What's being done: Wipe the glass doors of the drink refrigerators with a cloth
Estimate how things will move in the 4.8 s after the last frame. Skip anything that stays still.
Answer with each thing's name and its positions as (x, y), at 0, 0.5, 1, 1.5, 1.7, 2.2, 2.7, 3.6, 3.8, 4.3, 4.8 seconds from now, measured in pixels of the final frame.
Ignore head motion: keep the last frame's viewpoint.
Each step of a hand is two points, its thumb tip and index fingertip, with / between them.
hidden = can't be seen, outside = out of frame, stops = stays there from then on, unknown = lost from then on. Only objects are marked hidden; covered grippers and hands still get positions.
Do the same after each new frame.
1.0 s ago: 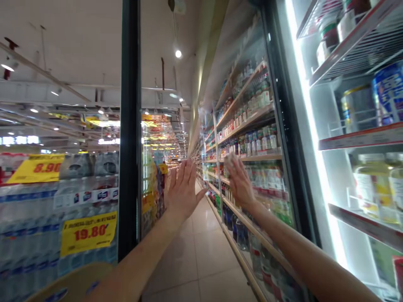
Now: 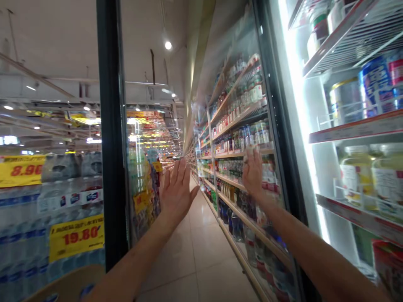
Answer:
small white cloth: (253, 153) (267, 175) (271, 197) (268, 214) (246, 217) (252, 228) (259, 231) (264, 260) (265, 266) (254, 261) (212, 233)
black-framed glass refrigerator door: (198, 151) (200, 157) (197, 164) (199, 174) (198, 173) (200, 176) (201, 177) (203, 182) (205, 177) (205, 177) (206, 184)
left hand: (200, 186)/(191, 164) (215, 213)/(208, 188) (222, 229)/(218, 204) (223, 243)/(219, 217) (223, 246)/(219, 219) (222, 264)/(220, 236) (222, 275)/(221, 247) (210, 301)/(216, 273) outside/(212, 283) outside/(201, 296) (176, 299)/(169, 274)
right hand: (248, 165)/(247, 150) (257, 188)/(261, 174) (263, 209)/(267, 194) (263, 225)/(264, 210) (244, 237)/(241, 223) (251, 247)/(248, 231) (254, 251)/(253, 234) (261, 281)/(255, 262) (258, 285)/(259, 263) (250, 282)/(247, 262) (215, 259)/(205, 245)

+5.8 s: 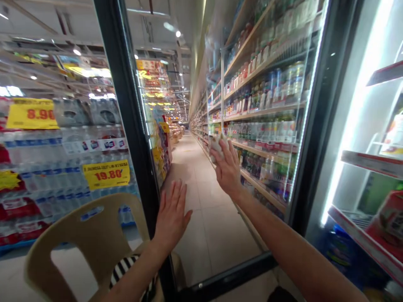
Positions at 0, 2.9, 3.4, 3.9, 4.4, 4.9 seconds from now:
small white cloth: (218, 143) (229, 164) (230, 167) (196, 163) (212, 152) (246, 127)
black-framed glass refrigerator door: (224, 130) (223, 137) (214, 144) (195, 151) (226, 114) (223, 100)
right hand: (219, 168)/(208, 155) (229, 181)/(220, 171) (229, 184)/(223, 174) (198, 181)/(185, 171) (222, 168)/(211, 157) (249, 135)/(247, 117)

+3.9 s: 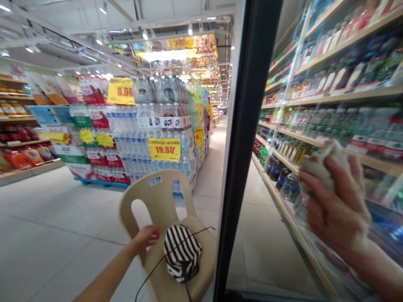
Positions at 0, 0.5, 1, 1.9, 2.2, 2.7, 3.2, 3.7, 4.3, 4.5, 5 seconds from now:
small white cloth: (322, 164) (352, 149) outside hidden outside outside outside (315, 136) (304, 214) (319, 104) (341, 115)
black-framed glass refrigerator door: (324, 143) outside outside outside outside outside (393, 71) (386, 85) (392, 84) (398, 95) (399, 89)
left hand: (169, 215)/(166, 225) (286, 188)/(313, 158) (339, 142)/(366, 95) (380, 93)/outside (383, 95)/outside outside (382, 72)/outside (313, 171)/(337, 149) (296, 217)/(320, 215) (310, 156)/(343, 139) (331, 161)/(373, 143)
right hand: (307, 192)/(304, 175) (360, 180)/(360, 160) outside outside outside outside outside outside outside outside outside

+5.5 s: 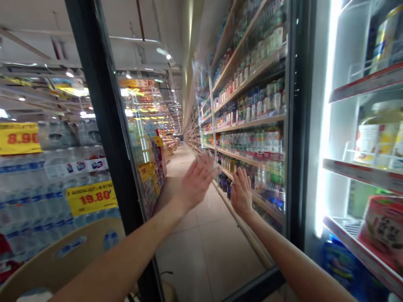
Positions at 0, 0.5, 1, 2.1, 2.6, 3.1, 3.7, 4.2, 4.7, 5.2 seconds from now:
small white cloth: (208, 163) (217, 172) (266, 153) (205, 178) (243, 161) (259, 140) (263, 121) (235, 117) (231, 117) (222, 105)
black-framed glass refrigerator door: (205, 138) (205, 141) (206, 141) (203, 143) (200, 134) (197, 126) (199, 123) (200, 123) (201, 119) (203, 114)
left hand: (208, 183)/(218, 172) (211, 180)/(215, 162) (194, 206)/(190, 185) (192, 199)/(187, 180) (193, 199)/(188, 181) (194, 203)/(188, 184) (192, 162)/(186, 142) (192, 163)/(185, 143) (191, 161)/(186, 143) (189, 141)/(183, 122)
right hand: (233, 187)/(234, 173) (222, 187)/(221, 171) (254, 161)/(257, 147) (219, 185)/(210, 174) (251, 168)/(246, 157) (256, 155)/(253, 143) (257, 133)/(261, 117) (235, 136)/(232, 119) (235, 132)/(229, 116) (227, 126)/(220, 110)

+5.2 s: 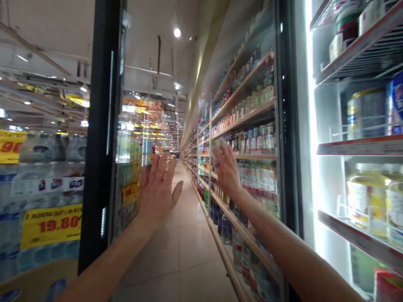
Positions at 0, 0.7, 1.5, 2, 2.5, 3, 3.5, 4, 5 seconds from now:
small white cloth: (218, 148) (236, 127) (207, 135) (197, 148) (171, 106) (194, 105) (166, 102) (180, 114) (224, 144)
black-framed glass refrigerator door: (198, 155) (203, 146) (199, 147) (199, 147) (205, 150) stops
left hand: (180, 182)/(177, 162) (180, 175)/(177, 156) (188, 167)/(185, 148) (193, 167)/(193, 146) (188, 123)/(188, 111) (204, 130)/(207, 117) (180, 123)/(182, 105) (183, 134)/(190, 119) (220, 154)/(227, 146)
right hand: (222, 167)/(216, 152) (235, 141)/(230, 130) (224, 150)/(213, 140) (208, 167)/(196, 150) (238, 174)/(238, 160) stops

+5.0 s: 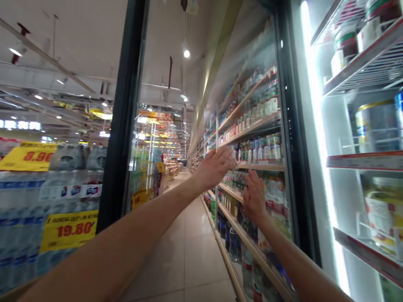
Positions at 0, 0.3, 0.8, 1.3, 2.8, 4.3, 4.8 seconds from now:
small white cloth: (229, 156) (190, 122) (180, 139) (218, 132) (198, 87) (226, 91) (207, 105)
black-framed glass refrigerator door: (211, 159) (209, 159) (210, 159) (202, 157) (203, 85) hidden (197, 92)
left hand: (225, 165)/(232, 158) (195, 138)/(201, 127) (182, 151)/(186, 135) (190, 158)/(184, 132) (184, 99)/(178, 80) unknown
right hand: (246, 189)/(244, 174) (246, 189)/(244, 174) (232, 179)/(230, 163) (224, 134)/(219, 125) (214, 93)/(208, 76) (225, 102)/(224, 89) (217, 112)/(211, 102)

